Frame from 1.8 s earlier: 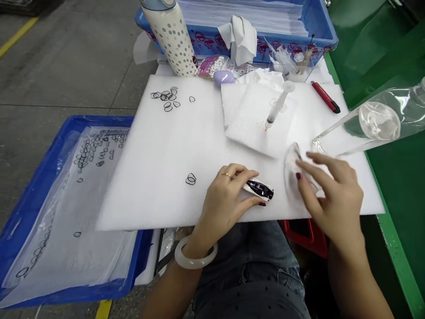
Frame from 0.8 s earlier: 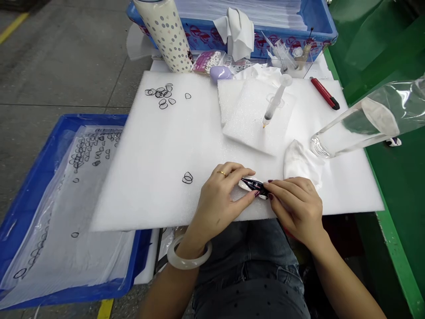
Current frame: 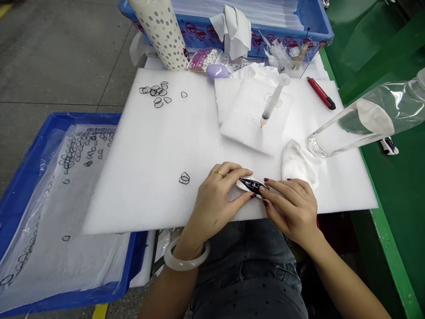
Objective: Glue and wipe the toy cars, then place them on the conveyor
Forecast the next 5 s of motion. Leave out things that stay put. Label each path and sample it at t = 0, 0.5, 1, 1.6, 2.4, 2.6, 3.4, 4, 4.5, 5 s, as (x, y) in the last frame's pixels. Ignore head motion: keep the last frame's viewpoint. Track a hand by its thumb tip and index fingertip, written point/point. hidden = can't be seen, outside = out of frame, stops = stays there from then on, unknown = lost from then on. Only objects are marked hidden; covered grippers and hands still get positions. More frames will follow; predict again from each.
black and white toy car: (252, 186) (256, 187) outside outside outside outside outside hidden hidden hidden
black and white toy car: (388, 145) (388, 145) (388, 145) (261, 190) (260, 199) (261, 197) (262, 189) (262, 189) (263, 189) (261, 192)
glue syringe: (274, 98) (274, 98) (274, 98) (274, 98) (279, 130) (292, 108) (330, 178) (328, 181) (321, 187) (278, 106)
left hand: (249, 189)/(253, 174) (232, 177)/(237, 167) (239, 184)/(242, 179) (243, 195)/(253, 168) (265, 210)/(265, 182) (265, 208)/(265, 181) (267, 194)/(266, 180) (266, 194)/(267, 180) (270, 194)/(265, 181) (261, 201)/(263, 180)
right hand: (267, 197)/(258, 191) (256, 192)/(254, 163) (407, 197)/(423, 191) (282, 196)/(274, 183) (266, 129)/(261, 130) (269, 123)/(263, 132) (407, 158)/(323, 196) (417, 157)/(322, 201) unknown

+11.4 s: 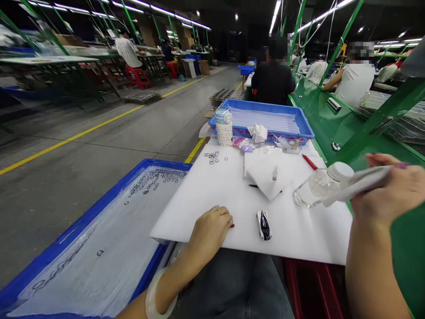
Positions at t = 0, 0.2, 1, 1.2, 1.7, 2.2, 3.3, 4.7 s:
white wiping cloth: (359, 184) (342, 193) (260, 236) (301, 243) (284, 237) (280, 233) (291, 242) (280, 229)
left hand: (227, 220)/(232, 225) (232, 219)/(235, 220) (255, 230)/(256, 229) (259, 231)/(257, 226) (268, 231)/(268, 226) (260, 228)/(263, 217) (266, 238)/(270, 246) (266, 230)/(267, 224)

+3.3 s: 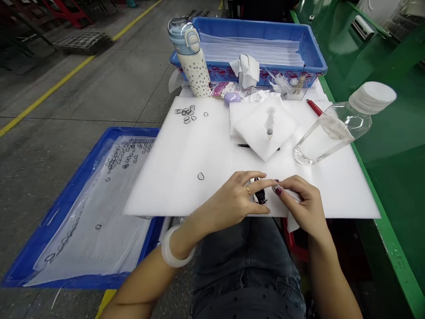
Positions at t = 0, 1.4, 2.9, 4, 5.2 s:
black and white toy car: (260, 191) (259, 186) (255, 189) (364, 197) (371, 259)
white wiping cloth: (291, 206) (277, 192) (276, 192) (343, 173) (343, 173)
left hand: (261, 204)/(267, 211) (261, 196)/(262, 190) (254, 191)/(260, 176) (225, 187)/(233, 179) (231, 186)/(238, 181)
right hand: (277, 188)/(273, 189) (269, 189)/(268, 191) (264, 188)/(266, 192) (358, 198)/(382, 182) (314, 240)/(332, 235)

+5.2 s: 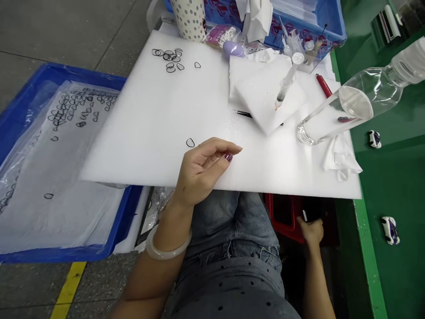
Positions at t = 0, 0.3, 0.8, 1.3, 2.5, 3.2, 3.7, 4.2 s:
smartphone: (307, 213) (260, 214) (251, 210) (252, 211) (254, 213) (254, 213) (254, 213) hidden
right hand: (295, 215)/(310, 212) (256, 231)/(270, 205) (260, 212)/(258, 204) (257, 203)/(255, 204) (257, 201)/(252, 199) (254, 194)/(252, 190) (252, 207)/(249, 196) unknown

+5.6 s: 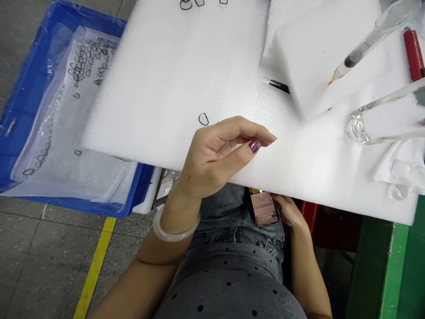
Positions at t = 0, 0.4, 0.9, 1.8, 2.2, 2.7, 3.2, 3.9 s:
left hand: (258, 144)/(281, 143) (258, 143)/(280, 141) (256, 151)/(274, 148) (259, 151)/(278, 149) (260, 149)/(279, 149) (255, 150)/(276, 151) (253, 204)/(255, 198) (261, 195)/(252, 196)
right hand: (271, 192)/(265, 187) (268, 190)/(265, 184) (269, 186)/(264, 179) (268, 200)/(267, 183) (267, 217)/(264, 187) (261, 196)/(260, 181) unknown

